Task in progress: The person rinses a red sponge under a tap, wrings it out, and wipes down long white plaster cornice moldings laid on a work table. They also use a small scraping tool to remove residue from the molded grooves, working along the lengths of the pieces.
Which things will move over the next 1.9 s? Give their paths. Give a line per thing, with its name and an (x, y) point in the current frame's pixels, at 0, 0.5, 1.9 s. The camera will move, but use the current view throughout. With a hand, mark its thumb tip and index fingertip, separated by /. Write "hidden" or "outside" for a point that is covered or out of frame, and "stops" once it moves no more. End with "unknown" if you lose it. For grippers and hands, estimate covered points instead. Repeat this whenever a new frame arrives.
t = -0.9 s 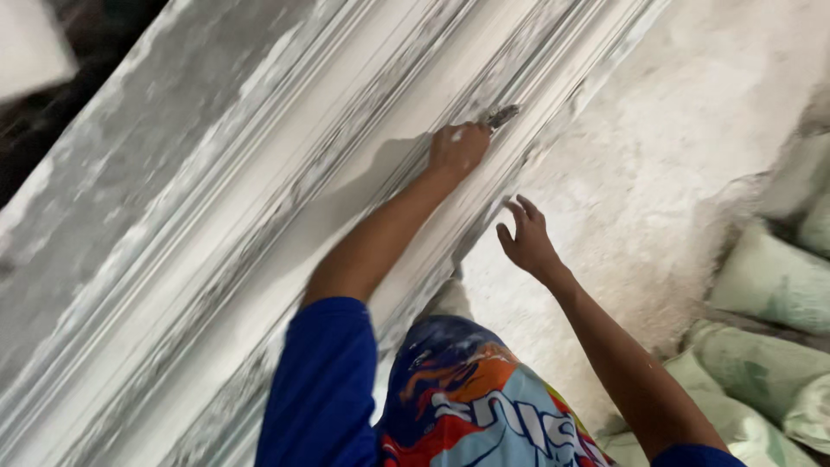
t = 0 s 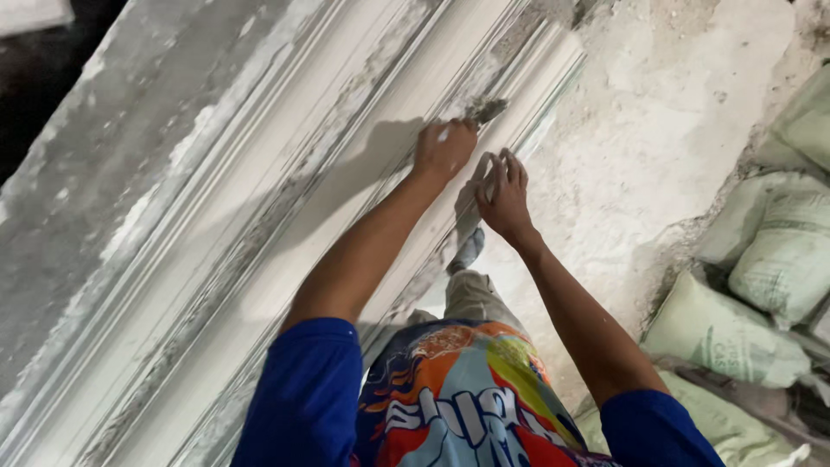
small metal scraper: (489, 112) (520, 65) (514, 50)
left hand: (435, 117)/(457, 109) (465, 67)/(475, 59) (486, 74)/(492, 70)
right hand: (475, 183)/(492, 148) (475, 168)/(516, 122) (506, 120)/(546, 77)

